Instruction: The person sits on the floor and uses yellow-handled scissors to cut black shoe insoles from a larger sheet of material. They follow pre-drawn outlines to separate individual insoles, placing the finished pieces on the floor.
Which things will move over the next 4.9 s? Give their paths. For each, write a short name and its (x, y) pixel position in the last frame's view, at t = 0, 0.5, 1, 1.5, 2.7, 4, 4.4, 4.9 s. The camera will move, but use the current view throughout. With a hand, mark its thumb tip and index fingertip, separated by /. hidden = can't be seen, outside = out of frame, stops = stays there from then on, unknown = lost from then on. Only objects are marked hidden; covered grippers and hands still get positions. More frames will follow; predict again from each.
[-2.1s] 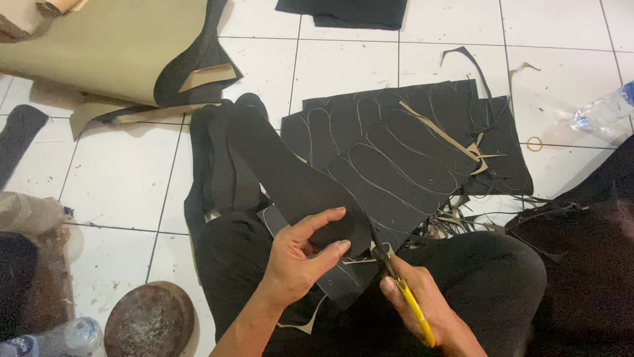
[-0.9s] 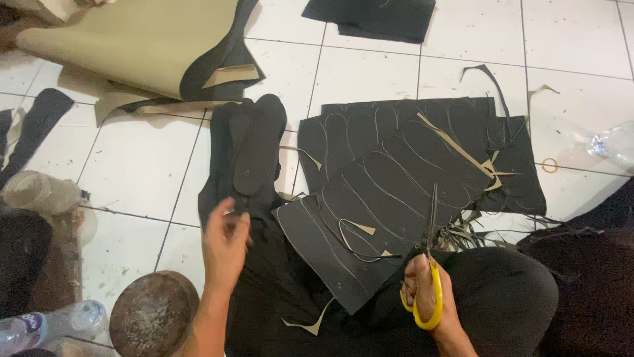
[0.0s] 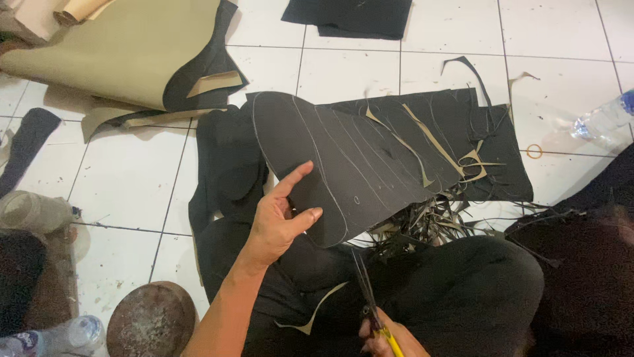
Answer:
yellow-handled scissors: (377, 319) (381, 307) (379, 296) (380, 299) (380, 325) hidden (362, 307) (361, 303)
black sheet with insole outlines: (357, 164) (359, 179) (361, 183) (362, 189) (359, 199) (351, 206) (346, 205) (350, 211)
black insole: hidden hidden hidden hidden (319, 249) (320, 269) (305, 274) (305, 273)
left hand: (319, 209)/(312, 167) (325, 229)/(323, 185) (333, 239)/(333, 194) (328, 233)/(328, 195) (326, 257)/(320, 215) (293, 222)/(284, 182) (284, 221)/(283, 188) (289, 228)/(285, 190)
right hand: (364, 324)/(365, 331) (371, 309)/(375, 325) (369, 305)/(358, 289) (364, 296)/(374, 314) (367, 313)/(364, 306) unknown

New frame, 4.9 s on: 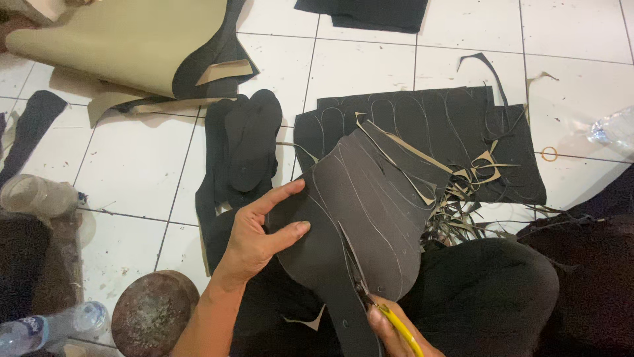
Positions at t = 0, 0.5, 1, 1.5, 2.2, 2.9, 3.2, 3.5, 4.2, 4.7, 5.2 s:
yellow-handled scissors: (375, 304) (377, 303) (375, 294) (359, 286) (358, 300) (383, 312) (389, 306) (390, 309) (384, 310) (391, 304) (390, 307)
black sheet with insole outlines: (369, 210) (369, 198) (369, 199) (361, 183) (363, 196) stops
black insole: (322, 273) (320, 278) (321, 284) (309, 295) (318, 272) (322, 186) (329, 191) (331, 191) (326, 192) (338, 202) (336, 205)
left hand: (306, 226)/(303, 187) (307, 230)/(307, 191) (310, 238)/(311, 203) (302, 254)/(304, 231) (297, 248)/(299, 238) (351, 241)/(343, 206) (358, 246)/(352, 212) (358, 247)/(354, 213) (340, 232)/(336, 192) (356, 250)/(354, 208) (338, 231)/(343, 202)
right hand: (375, 312)/(358, 301) (376, 314)/(358, 295) (370, 303)/(367, 296) (345, 287)/(359, 302) (344, 315)/(346, 286) (378, 324)/(354, 296) (380, 313)/(373, 320) (379, 310)/(375, 322) (373, 316)/(375, 327) (377, 303)/(362, 300) (376, 311)/(385, 312)

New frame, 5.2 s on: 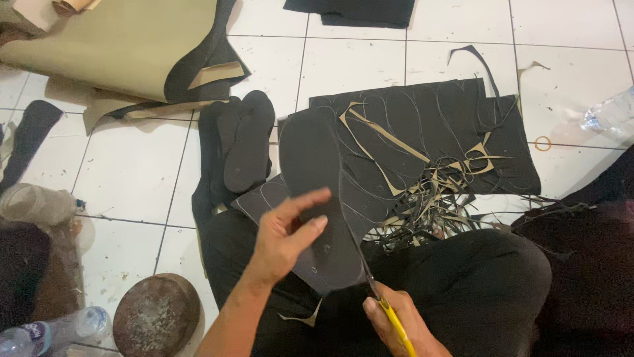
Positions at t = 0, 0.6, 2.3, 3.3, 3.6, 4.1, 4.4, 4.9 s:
yellow-handled scissors: (381, 299) (397, 303) hidden (393, 289) (385, 285) (390, 284) (393, 285) (393, 278)
black insole: (321, 200) (341, 218) (347, 250) (345, 267) (345, 270) (347, 273) (344, 272) (343, 276)
left hand: (324, 226)/(328, 197) (346, 242)/(345, 199) (337, 236)/(330, 201) (341, 247)/(338, 208) (344, 249)/(343, 211) (347, 252)/(347, 215) (345, 253)/(347, 217) (348, 262)/(354, 224)
right hand: (367, 304)/(376, 305) (366, 303)/(350, 271) unknown

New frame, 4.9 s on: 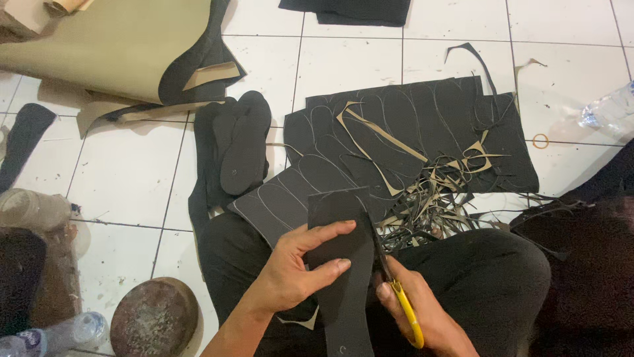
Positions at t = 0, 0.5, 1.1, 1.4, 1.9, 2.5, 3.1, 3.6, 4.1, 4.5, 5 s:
yellow-handled scissors: (392, 281) (397, 277) (401, 269) (402, 271) (407, 276) (396, 268) (396, 268) (400, 272) (393, 268) (382, 272) (395, 272)
black insole: (342, 280) (339, 282) (333, 284) (321, 285) (299, 287) (302, 220) (283, 232) (274, 219) (282, 172) (287, 180) (296, 182)
left hand: (347, 266)/(353, 227) (345, 267)/(356, 232) (345, 274)/(365, 240) (333, 274)/(358, 243) (312, 274)/(348, 247) (337, 249)/(345, 229) (337, 247)/(347, 234) (338, 231)/(347, 238) (320, 212)/(304, 199) (343, 218)/(325, 199) (349, 228)/(334, 201)
right hand: (378, 285)/(367, 279) (382, 277)/(370, 277) (387, 270)/(384, 272) (386, 271)/(398, 280) (392, 279)/(405, 289) (383, 263)/(384, 281) (383, 268)/(380, 280) (385, 270)/(387, 285) (380, 269)/(385, 288) (369, 272)/(366, 283) (383, 271)/(378, 283)

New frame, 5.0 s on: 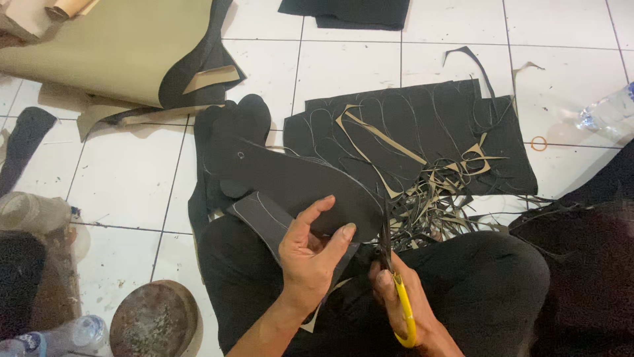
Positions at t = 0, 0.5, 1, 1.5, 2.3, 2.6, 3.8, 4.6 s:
yellow-handled scissors: (394, 274) (397, 276) (395, 279) (388, 278) (393, 281) (387, 281) (386, 285) (395, 287)
black insole: (295, 184) (287, 171) (284, 163) (297, 168) (313, 179) (315, 186) (320, 206) (340, 225)
left hand: (348, 230)/(333, 203) (341, 230)/(327, 197) (332, 230)/(323, 194) (332, 227)/(317, 187) (328, 227)/(323, 195) (335, 230)/(322, 189) (324, 219)/(315, 175) (336, 231)/(333, 192)
right hand: (382, 273)/(378, 285) (383, 275)/(377, 284) (383, 279)/(389, 293) (375, 285)/(376, 292) (380, 283)/(387, 295) (371, 284)/(364, 276) (371, 290)/(375, 293) (374, 280)/(378, 294)

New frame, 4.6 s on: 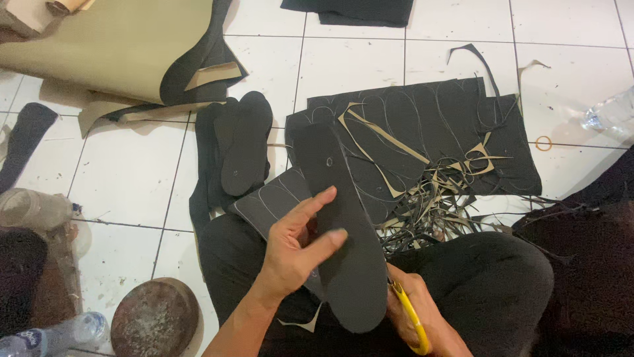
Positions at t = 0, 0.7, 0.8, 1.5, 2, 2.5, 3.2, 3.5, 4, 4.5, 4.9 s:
yellow-handled scissors: (397, 289) (400, 293) (400, 295) (403, 297) (399, 289) (401, 278) (405, 271) (404, 271) (409, 274) (414, 279) (409, 268)
black insole: (342, 226) (352, 253) (352, 253) (364, 270) (364, 272) (367, 287) (359, 290) (350, 291) (331, 292) (308, 292) (298, 263)
left hand: (338, 231)/(335, 193) (345, 235)/(340, 193) (345, 235)/(341, 193) (350, 236)/(346, 198) (349, 238)/(345, 199) (361, 257)/(365, 218) (362, 258)/(365, 222) (357, 258)/(364, 221) (347, 257)/(359, 224) (333, 259)/(353, 226) (313, 237)/(339, 208)
right hand: (376, 281)/(379, 295) (370, 286)/(363, 276) (370, 286)/(372, 290) (363, 289)/(357, 255) (372, 288)/(364, 271) (385, 266)/(371, 267) (390, 268)/(372, 245) (390, 268)/(369, 256) (394, 274)/(403, 284) (397, 281)/(412, 290) (392, 269)/(399, 285)

